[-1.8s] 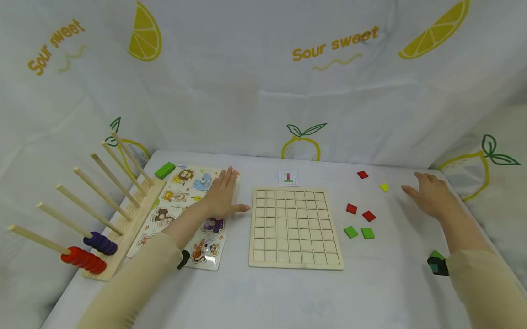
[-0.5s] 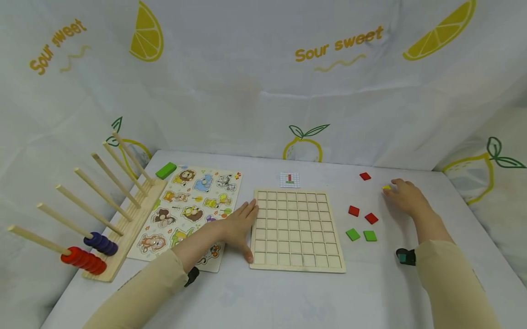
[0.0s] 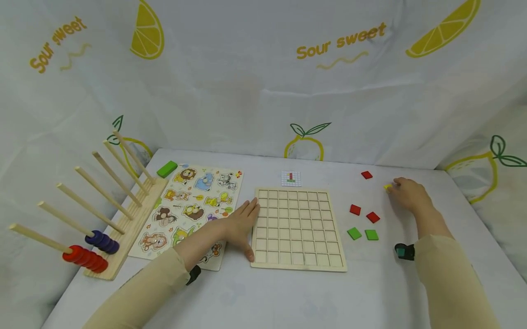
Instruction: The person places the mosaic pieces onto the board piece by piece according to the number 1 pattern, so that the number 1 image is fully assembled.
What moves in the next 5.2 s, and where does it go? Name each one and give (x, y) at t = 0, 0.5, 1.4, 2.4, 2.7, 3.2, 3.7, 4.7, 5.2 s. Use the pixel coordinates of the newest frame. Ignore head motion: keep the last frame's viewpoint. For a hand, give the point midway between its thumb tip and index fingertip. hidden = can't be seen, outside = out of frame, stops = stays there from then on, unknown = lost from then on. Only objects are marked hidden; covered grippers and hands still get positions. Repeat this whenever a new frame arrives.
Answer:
yellow mosaic tile: (388, 186) (388, 188) (387, 187) (366, 177) (355, 174) (342, 178) (330, 178) (292, 184) (283, 200)
right hand: (402, 186) (400, 189) (396, 191) (374, 178) (363, 175) (351, 179) (339, 177) (299, 182) (290, 197)

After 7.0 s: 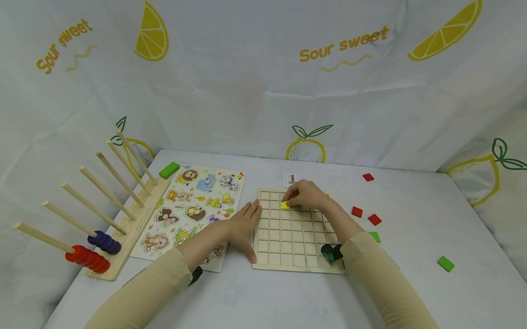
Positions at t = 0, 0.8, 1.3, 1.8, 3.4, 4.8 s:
red mosaic tile: (368, 177) (368, 177) (368, 177) (368, 177) (371, 180) (333, 178)
right hand: (291, 204) (308, 187) (340, 170) (371, 167) (378, 182) (338, 176)

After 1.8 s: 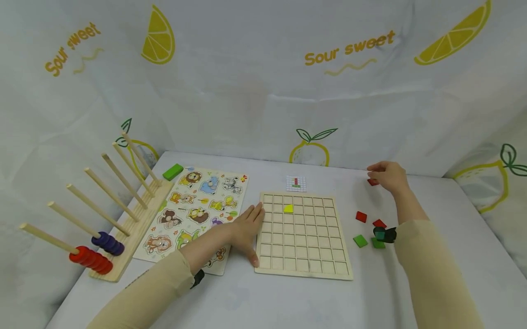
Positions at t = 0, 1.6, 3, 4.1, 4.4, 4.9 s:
red mosaic tile: (373, 182) (376, 184) (337, 182) (301, 207) stops
right hand: (375, 172) (383, 186) (342, 180) (305, 204) stops

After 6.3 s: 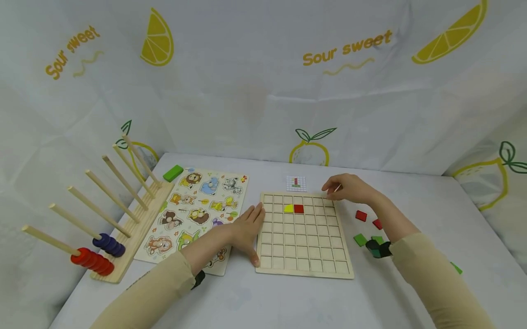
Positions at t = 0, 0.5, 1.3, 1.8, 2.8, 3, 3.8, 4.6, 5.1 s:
red mosaic tile: (361, 216) (361, 216) (361, 216) (361, 216) (354, 209) (348, 209) (319, 211) (300, 216) (300, 219)
right hand: (332, 195) (360, 200) (367, 215) (368, 218) (360, 208) (355, 208) (326, 210) (307, 214) (307, 216)

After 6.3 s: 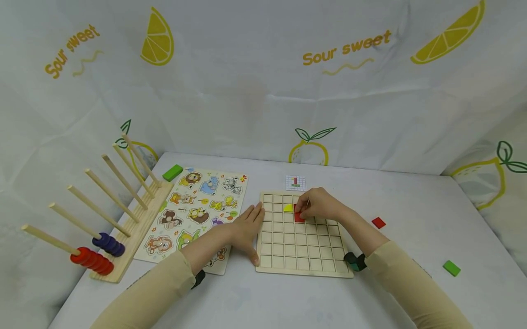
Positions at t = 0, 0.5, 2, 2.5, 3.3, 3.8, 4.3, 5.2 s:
red mosaic tile: (379, 223) (379, 223) (379, 223) (379, 222) (378, 222) (378, 217) (363, 207) (333, 210)
right hand: (306, 216) (306, 215) (382, 216) (386, 225) (385, 226) (384, 218) (369, 207) (340, 209)

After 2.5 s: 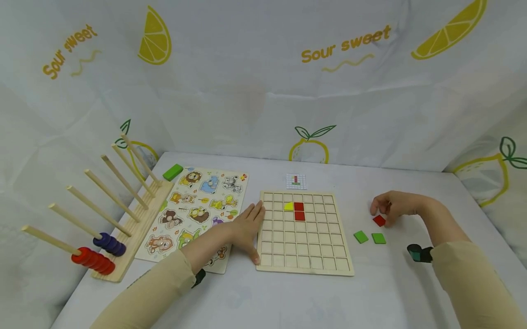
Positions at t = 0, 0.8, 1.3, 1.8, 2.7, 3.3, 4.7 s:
red mosaic tile: (380, 220) (379, 220) (379, 215) (364, 205) (334, 208) (317, 213) (301, 225)
right hand: (387, 223) (386, 224) (385, 216) (370, 205) (340, 207) (323, 212) (308, 224)

